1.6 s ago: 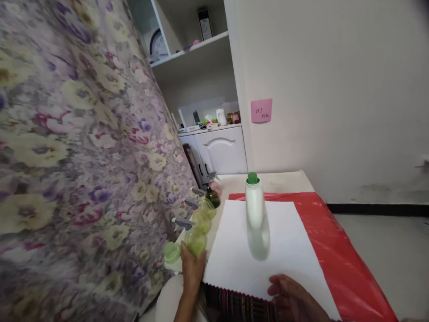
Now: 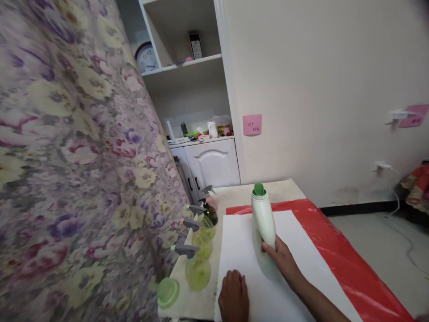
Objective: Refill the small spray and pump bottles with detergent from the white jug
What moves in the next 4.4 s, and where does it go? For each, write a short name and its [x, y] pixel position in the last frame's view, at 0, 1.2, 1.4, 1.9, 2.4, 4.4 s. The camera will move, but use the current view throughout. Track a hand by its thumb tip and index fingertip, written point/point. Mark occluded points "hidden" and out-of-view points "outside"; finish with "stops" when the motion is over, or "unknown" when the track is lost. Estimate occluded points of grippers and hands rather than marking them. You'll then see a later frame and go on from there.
white detergent jug: [264, 227] [256, 227] [258, 230] [254, 223] [233, 228] [251, 215]
right hand: [263, 242]/[264, 246] [254, 246]/[254, 245] [257, 248]/[256, 249] [247, 237]/[252, 244] [232, 251]/[236, 254] unknown

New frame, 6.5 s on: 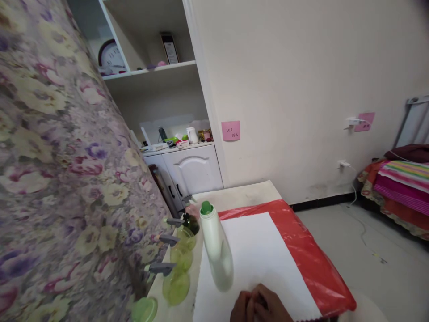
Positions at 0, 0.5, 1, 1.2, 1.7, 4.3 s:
yellow-green spray bottle: [176, 285] [176, 285] [176, 285] [176, 285] [176, 285] outside
gray trigger spray head with tube: [161, 268] [161, 268] [161, 268] [161, 268] [161, 268] [241, 307]
right hand: [250, 303]/[255, 306] [262, 235]/[258, 270] [268, 230]/[265, 265] [273, 229]/[268, 264] [275, 232]/[271, 265] outside/[245, 310]

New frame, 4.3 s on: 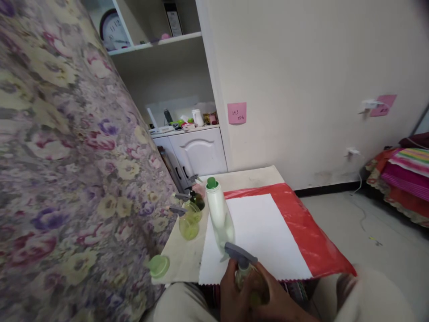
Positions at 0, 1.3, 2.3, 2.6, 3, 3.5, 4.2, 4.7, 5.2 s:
yellow-green spray bottle: [251, 287] [283, 260] [297, 281] [294, 282] [288, 289] [285, 290] [273, 285] [273, 283] [277, 277]
gray trigger spray head with tube: [240, 256] [272, 234] [284, 243] [272, 240] [267, 242] [266, 245] [258, 240] [255, 242] [260, 239]
left hand: [254, 271]/[249, 261] [275, 245]/[269, 241] [285, 260]/[282, 255] [277, 255]/[275, 255] [270, 257]/[271, 256] [269, 259]/[271, 258] [261, 255]/[265, 257] [259, 255]/[262, 251] [266, 253]/[263, 245]
right hand: [255, 319]/[243, 263] [278, 276]/[257, 243] outside/[270, 253] [300, 310]/[272, 254] [334, 258]/[334, 262] [335, 254]/[337, 260] [319, 229]/[319, 233] [288, 310]/[253, 264] [288, 302]/[260, 259]

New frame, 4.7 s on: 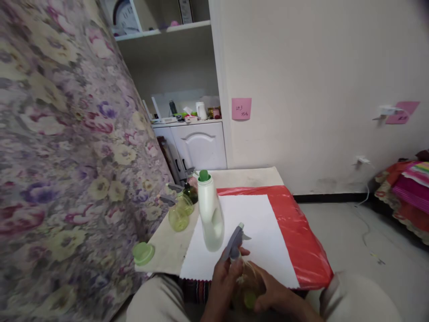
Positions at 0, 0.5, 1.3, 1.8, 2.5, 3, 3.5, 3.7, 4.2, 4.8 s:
white detergent jug: [210, 212] [210, 212] [210, 212] [210, 212] [210, 212] [210, 212] [210, 212] [207, 213] [210, 197] [275, 206]
yellow-green spray bottle: [247, 288] [252, 284] [246, 282] [249, 273] [252, 236] [245, 236] [238, 232] stops
gray trigger spray head with tube: [235, 241] [239, 240] [219, 227] [190, 221] [187, 223] [194, 226] [192, 229] [191, 228] [193, 231] [204, 219]
left hand: [239, 256]/[244, 252] [247, 254]/[246, 246] [227, 239]/[226, 229] [202, 229]/[198, 219] [194, 227]/[191, 232] [197, 231]/[194, 235] [196, 234]/[194, 238] [195, 234]/[193, 238] [196, 238]/[193, 241] [208, 225]/[206, 225]
right hand: [261, 319]/[233, 264] [263, 310]/[242, 260] [255, 315]/[242, 260] [256, 302]/[246, 253] [249, 247]/[256, 224] [242, 250]/[253, 226] [213, 242]/[219, 231] [196, 228]/[203, 226] [202, 204]/[208, 212] [270, 220]/[280, 237]

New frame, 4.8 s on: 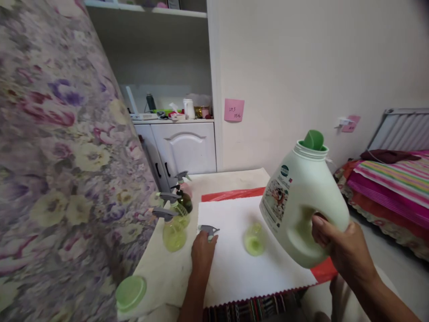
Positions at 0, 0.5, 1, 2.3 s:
white detergent jug: [303, 204] [313, 238] [309, 247] [308, 241]
yellow-green spray bottle: [254, 240] [254, 240] [246, 229] [239, 235]
left hand: [214, 236]/[211, 238] [254, 246]/[244, 223] [251, 236]/[243, 216] [243, 228]/[243, 217]
right hand: [311, 219]/[324, 235] [321, 245]/[336, 267] [316, 255]/[327, 272] [302, 232]/[303, 226]

